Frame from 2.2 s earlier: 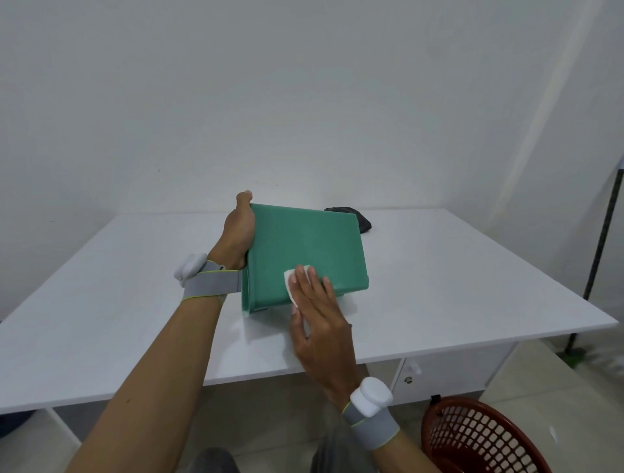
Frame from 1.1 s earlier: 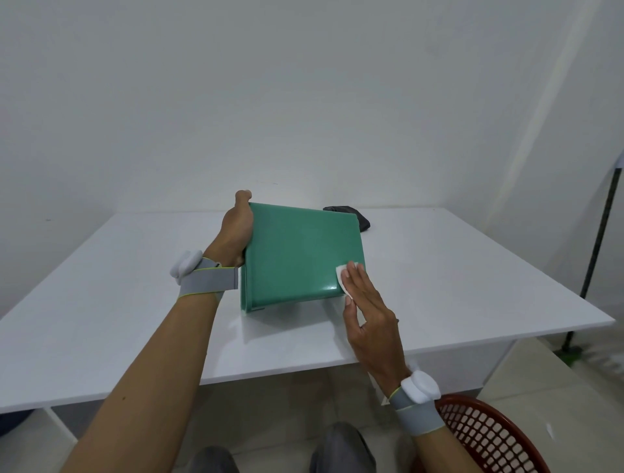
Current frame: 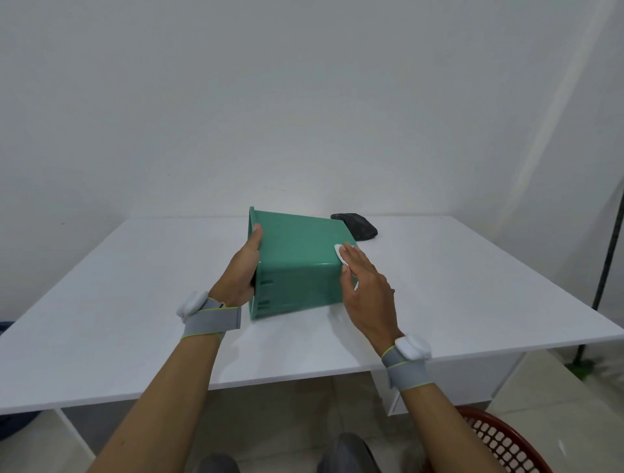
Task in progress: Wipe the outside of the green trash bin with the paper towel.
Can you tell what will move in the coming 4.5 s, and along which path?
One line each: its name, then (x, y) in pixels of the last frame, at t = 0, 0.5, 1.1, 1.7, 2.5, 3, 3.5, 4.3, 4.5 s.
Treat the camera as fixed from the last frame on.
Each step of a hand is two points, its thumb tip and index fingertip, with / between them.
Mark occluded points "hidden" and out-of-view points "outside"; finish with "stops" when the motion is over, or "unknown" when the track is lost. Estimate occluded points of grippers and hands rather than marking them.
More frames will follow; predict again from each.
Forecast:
white paper towel: (340, 253) (337, 252) (261, 258) (342, 257) (355, 230) (351, 227) (277, 225) (349, 228) (354, 229)
left hand: (257, 225)/(284, 236) (260, 231)/(279, 238) (262, 234)/(278, 243) (261, 232)/(277, 240) (252, 195)/(275, 229) (266, 194)/(296, 230) (268, 191)/(301, 226) (262, 190)/(297, 228) (262, 190)/(297, 228)
right hand: (347, 267)/(343, 246) (344, 267)/(343, 246) (267, 274)/(268, 248) (350, 272)/(350, 249) (364, 246)/(359, 224) (360, 241)/(355, 221) (283, 238)/(280, 213) (359, 243)/(353, 222) (363, 245)/(359, 224)

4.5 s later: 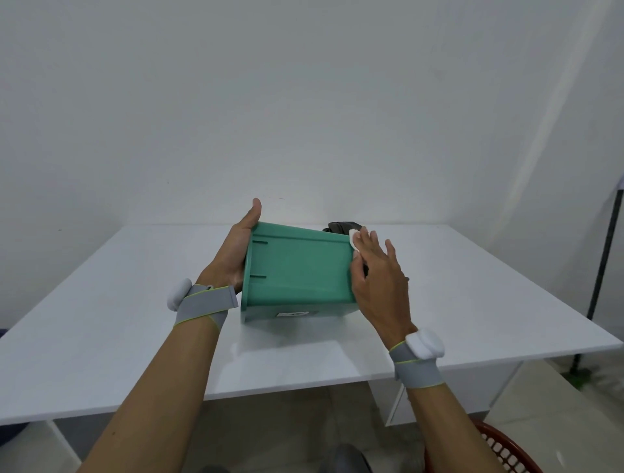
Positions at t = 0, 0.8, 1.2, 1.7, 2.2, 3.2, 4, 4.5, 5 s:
green trash bin: (300, 271) (310, 272) (301, 272) (301, 272) (309, 272) (306, 272) (313, 265) (309, 266) (306, 267)
white paper towel: (353, 238) (260, 236) (326, 246) (348, 248) (261, 241) (369, 253) (266, 252) (292, 256) (352, 259)
right hand: (361, 254)/(358, 233) (273, 254)/(266, 228) (335, 261)/(330, 239) (354, 255)/(343, 243) (270, 236)/(253, 243) (380, 256)/(368, 245) (272, 271)/(272, 240) (307, 273)/(302, 245) (359, 275)/(358, 250)

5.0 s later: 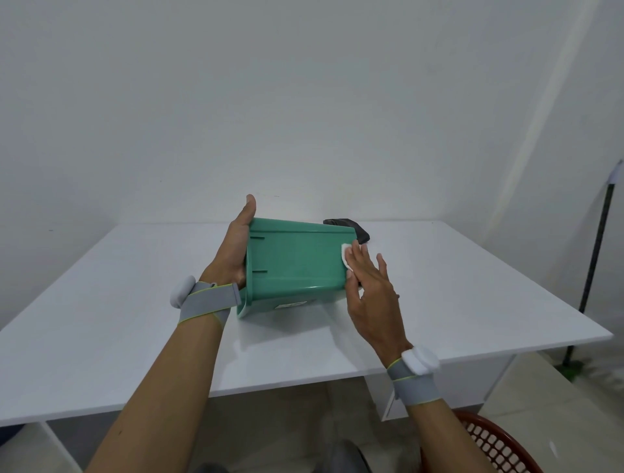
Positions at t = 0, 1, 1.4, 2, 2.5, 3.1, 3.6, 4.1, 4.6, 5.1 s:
white paper towel: (346, 256) (266, 254) (337, 259) (331, 275) (260, 277) (324, 274) (343, 267) (339, 254) (332, 242) (332, 241)
left hand: (256, 196)/(289, 227) (256, 196)/(289, 225) (254, 195)/(289, 225) (251, 194)/(294, 227) (251, 195)/(289, 218) (251, 194)/(289, 227) (253, 193)/(287, 224) (248, 203)/(282, 226) (252, 213)/(269, 231) (234, 202)/(257, 208)
right hand: (353, 272)/(352, 246) (279, 271)/(273, 242) (347, 276)/(344, 252) (339, 293)/(337, 267) (264, 302)/(266, 269) (333, 291)/(335, 264) (350, 285)/(349, 261) (349, 267)/(344, 247) (341, 255)/(337, 236) (338, 256)/(336, 235)

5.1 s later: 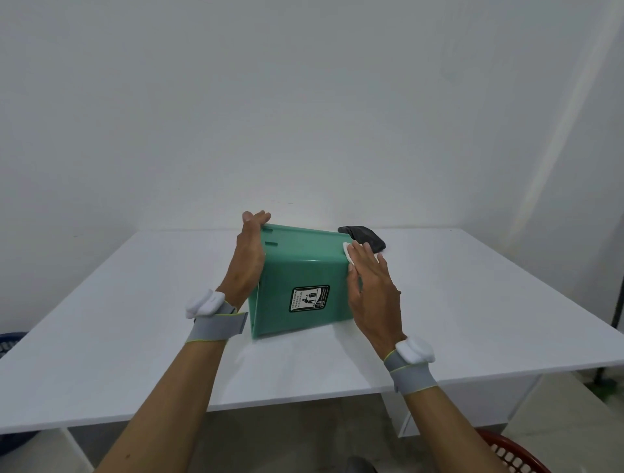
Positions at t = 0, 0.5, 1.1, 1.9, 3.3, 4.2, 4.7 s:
white paper towel: (348, 252) (275, 249) (356, 253) (371, 275) (318, 234) (327, 238) (315, 242)
left hand: (249, 212)/(272, 217) (249, 216)/(273, 219) (268, 222)/(278, 222) (238, 225)/(242, 249) (228, 244)/(233, 263) stops
right hand: (354, 266)/(352, 245) (283, 266)/(283, 240) (366, 266)/(362, 245) (387, 277)/(371, 275) (326, 256)/(324, 222) (335, 262)/(328, 227) (332, 263)/(322, 230)

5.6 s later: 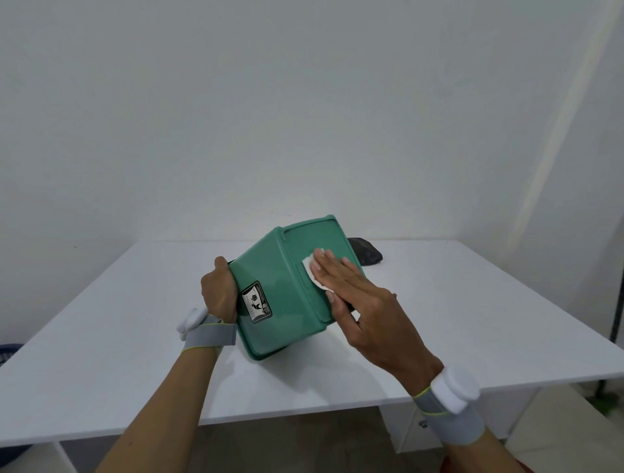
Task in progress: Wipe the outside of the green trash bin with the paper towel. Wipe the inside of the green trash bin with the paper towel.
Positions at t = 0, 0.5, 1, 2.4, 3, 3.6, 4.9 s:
green trash bin: (292, 288) (288, 285) (284, 284) (279, 286) (286, 295) (286, 298) (303, 277)
white paper towel: (313, 270) (295, 280) (334, 268) (393, 245) (346, 206) (304, 251) (293, 324)
left hand: (220, 261)/(231, 280) (216, 265)/(228, 286) (213, 271)/(220, 286) (189, 231)/(194, 258) (271, 223)/(260, 253) (296, 264)/(268, 280) (261, 212)/(274, 224)
right hand: (332, 290)/(320, 257) (317, 301)/(302, 269) (352, 285)/(339, 257) (408, 243)/(388, 234) (362, 204)/(342, 197) (321, 241)/(319, 262) (304, 325)/(298, 322)

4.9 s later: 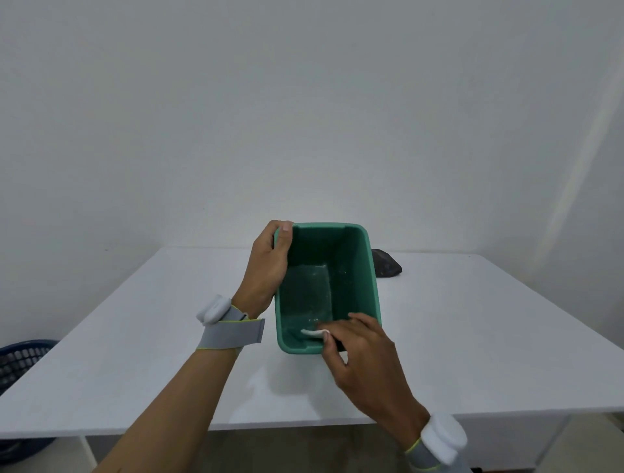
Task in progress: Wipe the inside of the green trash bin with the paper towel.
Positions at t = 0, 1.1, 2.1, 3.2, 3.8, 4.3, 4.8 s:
green trash bin: (325, 287) (327, 298) (331, 302) (332, 304) stops
white paper towel: (314, 334) (287, 336) hidden hidden (305, 351) hidden hidden
left hand: (286, 222)/(297, 234) (299, 219)/(311, 251) (298, 222)/(309, 251) (297, 226)/(304, 255) (298, 226)/(302, 256) (297, 229)/(301, 258) (298, 226)/(306, 257)
right hand: (325, 335)/(319, 332) (284, 341)/(298, 360) (294, 335)/(295, 330) (298, 332)/(301, 326) (304, 367)/(315, 370) (291, 333)/(301, 325) (292, 329)/(307, 322)

